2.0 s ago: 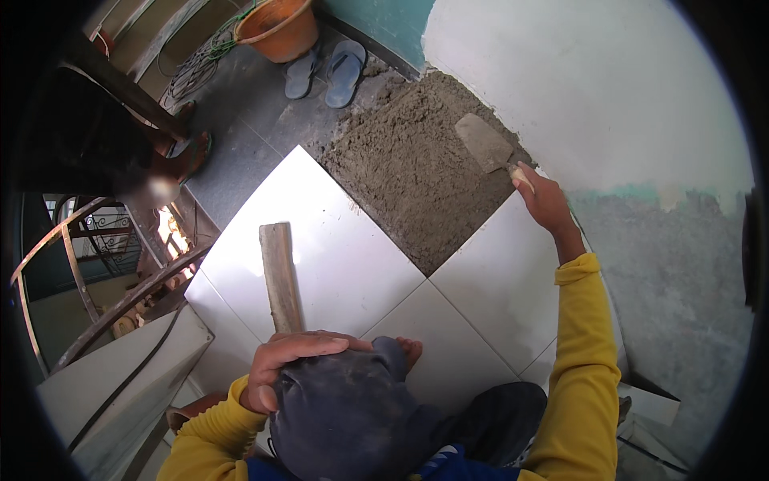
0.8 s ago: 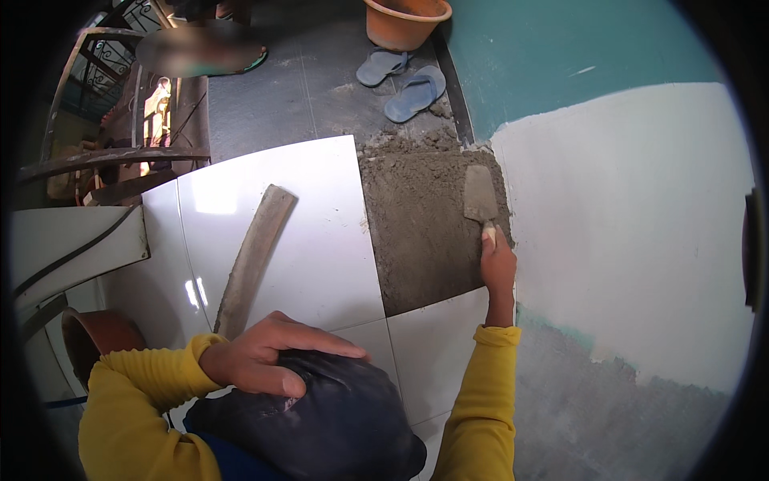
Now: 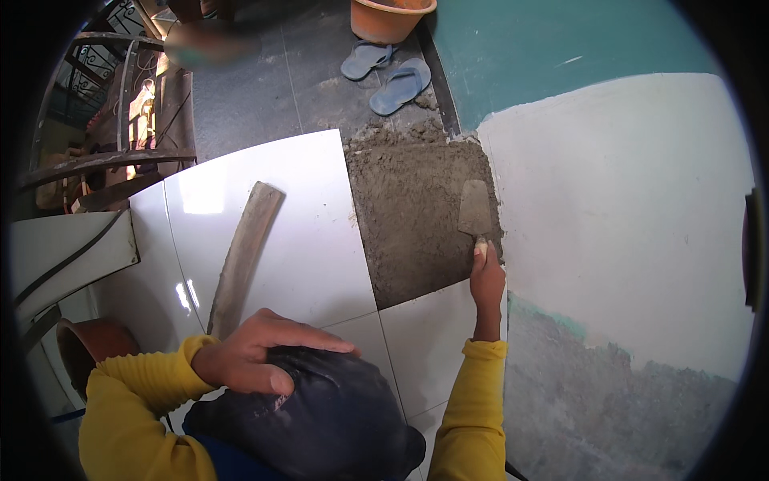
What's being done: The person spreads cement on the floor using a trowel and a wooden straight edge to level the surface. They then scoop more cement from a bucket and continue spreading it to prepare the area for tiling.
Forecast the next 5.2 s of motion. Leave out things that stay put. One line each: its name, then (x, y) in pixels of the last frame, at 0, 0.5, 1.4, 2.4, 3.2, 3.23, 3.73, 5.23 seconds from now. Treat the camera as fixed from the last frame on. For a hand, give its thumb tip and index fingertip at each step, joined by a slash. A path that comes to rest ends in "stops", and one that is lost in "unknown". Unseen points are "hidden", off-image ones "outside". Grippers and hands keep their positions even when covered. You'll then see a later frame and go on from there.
steel trowel with wooden handle: (476, 220) (424, 216) (427, 320) outside outside outside outside outside
grey cement-coated bucket: (464, 479) (464, 479) (464, 479) (464, 479) outside outside outside outside
left hand: (291, 390)/(345, 348) (306, 382)/(350, 341) (364, 205)/(375, 180) outside/(472, 472) (438, 476)/(450, 477) (435, 478)/(448, 478) outside outside
right hand: (479, 251)/(490, 243) (433, 250)/(429, 249) (415, 363)/(415, 359) outside outside outside outside outside

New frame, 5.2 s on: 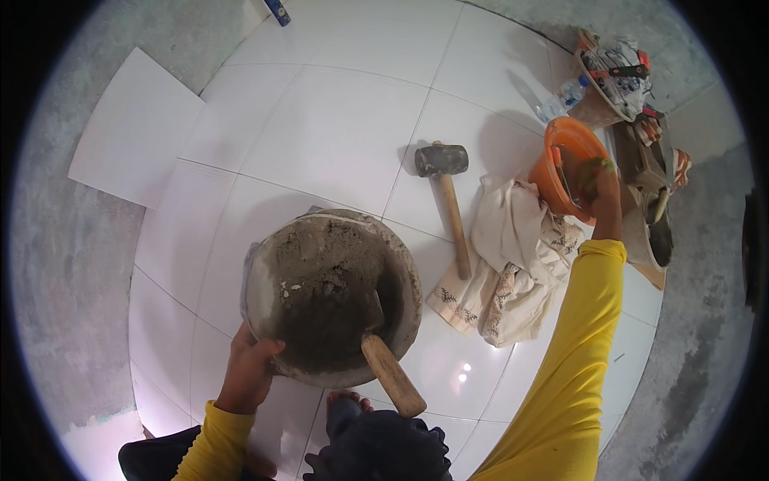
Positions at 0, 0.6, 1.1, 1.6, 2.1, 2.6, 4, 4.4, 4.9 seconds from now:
steel trowel with wooden handle: (373, 331) (373, 331) (373, 331) (373, 331) (373, 331) (373, 331) (234, 353) (99, 310) (260, 362)
grey cement-coated bucket: (333, 297) (336, 300) (317, 310) (306, 314) (308, 312) (308, 312) (195, 401) (200, 396) (202, 398)
yellow-green sponge: (591, 178) (615, 168) (310, 278) (267, 280) (473, 184) (526, 193) hidden hidden hidden
left hand: (278, 346)/(277, 308) (296, 341)/(295, 308) (306, 334)/(306, 303) (305, 330)/(306, 304) (263, 295)/(268, 288) (289, 257)/(306, 258) (159, 395)/(172, 394) (226, 455)/(231, 440) (227, 431)/(239, 418)
right hand: (600, 167)/(595, 164) (624, 168)/(616, 156) (330, 243)/(341, 242) (290, 239)/(314, 241) (504, 159)/(491, 154) (444, 323)/(454, 299) (222, 411)/(202, 368) (59, 401)/(74, 359) (236, 404)/(235, 381)

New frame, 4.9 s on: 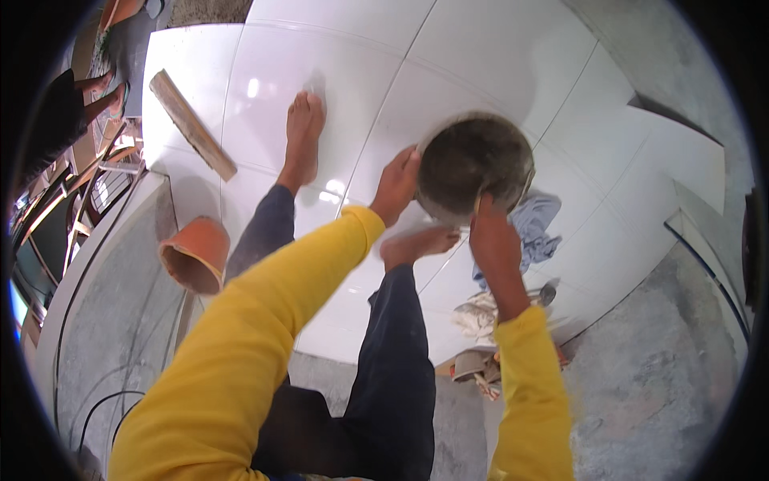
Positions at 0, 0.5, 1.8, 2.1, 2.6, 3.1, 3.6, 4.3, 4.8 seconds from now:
steel trowel with wooden handle: (479, 186) (491, 174) (497, 193) (455, 201) (460, 201) (464, 206) (471, 211) (464, 210) (464, 197)
left hand: (414, 158)/(418, 151) (420, 155)/(427, 150) (429, 141)/(434, 148) (423, 145)/(425, 151) (419, 144)/(419, 148) (418, 147)/(422, 152) (417, 151)/(424, 154) stops
right hand: (474, 214)/(487, 203) (488, 195)/(495, 179) (498, 205)/(506, 208) (436, 218)/(444, 211) (464, 220)/(453, 216) (451, 230)/(461, 221) (459, 229)/(466, 221) (479, 234)/(471, 229) (440, 220)/(449, 214)

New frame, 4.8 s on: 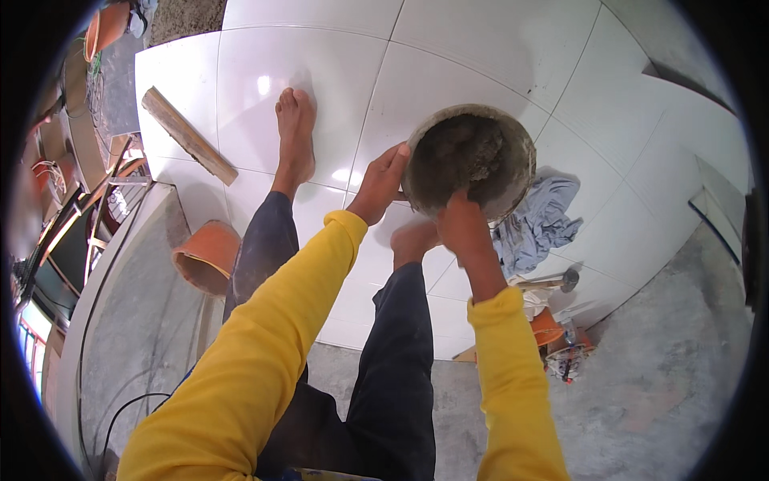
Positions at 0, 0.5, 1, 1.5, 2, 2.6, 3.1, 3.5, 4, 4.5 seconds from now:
steel trowel with wooden handle: (469, 180) (476, 198) (490, 211) (429, 195) (475, 239) (470, 190) (459, 203) (483, 216) (427, 205) (455, 236)
grey cement-coated bucket: (469, 164) (461, 163) (459, 175) (458, 176) (454, 181) (465, 182) (459, 181) (463, 188) (455, 185) (456, 189)
left hand: (407, 143)/(416, 144) (403, 150)/(416, 149) (404, 156)/(416, 155) (398, 152)/(404, 156) (395, 155)/(403, 156) (408, 163)/(419, 165) (407, 167)/(417, 167) (406, 166)/(415, 167) (395, 165)/(401, 167) (398, 164)/(403, 163)
right hand: (444, 207)/(455, 199) (471, 235)/(488, 229) (480, 234)/(484, 230) (429, 203)/(421, 199) (479, 264)/(467, 269) (450, 209)/(462, 204) (438, 223)/(448, 228) (471, 233)/(478, 234) (411, 218)/(414, 216) (474, 266)/(460, 265)

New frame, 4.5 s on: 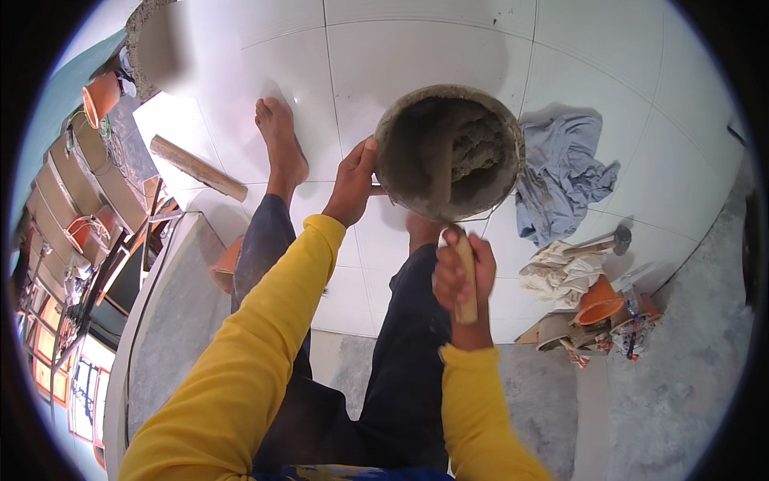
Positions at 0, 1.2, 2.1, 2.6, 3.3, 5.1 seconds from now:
steel trowel with wooden handle: (445, 204) (483, 185) (450, 231) (491, 202) (462, 187) (484, 198)
grey cement-coated bucket: (449, 153) (452, 157) (447, 155) (450, 156) (453, 156) (433, 146)
left hand: (373, 140)/(387, 138) (383, 148)/(402, 149) (372, 144)/(386, 144) (382, 147)/(398, 146) (389, 152)/(407, 149) (396, 187)/(390, 168)
right hand: (475, 237)/(454, 238) (475, 205)/(479, 204) (477, 256)/(454, 260) (472, 229)/(488, 219) (441, 211)/(462, 206) (487, 250)/(497, 245)

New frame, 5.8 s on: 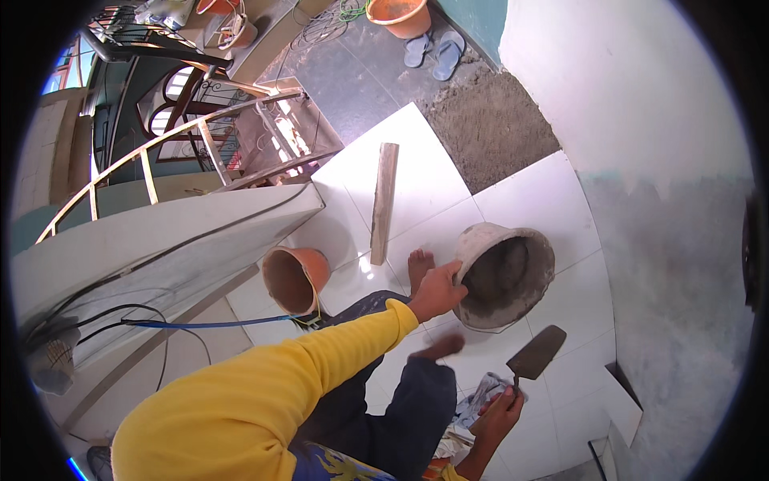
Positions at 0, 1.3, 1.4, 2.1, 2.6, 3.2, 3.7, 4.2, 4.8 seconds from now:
steel trowel with wooden handle: (530, 363) (435, 72) (426, 69) (400, 62) (432, 73) (486, 91) (465, 91) (482, 92) (513, 103)
grey cement-coated bucket: (503, 275) (408, 49) (405, 50) (406, 52) (400, 57) (393, 61) (395, 66) stops
left hand: (463, 288)/(462, 275) (362, 46)/(370, 45) (362, 45)/(371, 44) (375, 49)/(382, 46) (367, 56)/(373, 53) (363, 59)/(368, 56) (365, 66)/(371, 62) stops
right hand: (511, 390)/(506, 387) (414, 92)/(432, 100) (409, 88)/(426, 96) (392, 68)/(404, 73) (416, 70)/(423, 79) (490, 96)/(481, 98) (469, 92)/(465, 102) (484, 98)/(476, 103) (510, 111)/(522, 117)

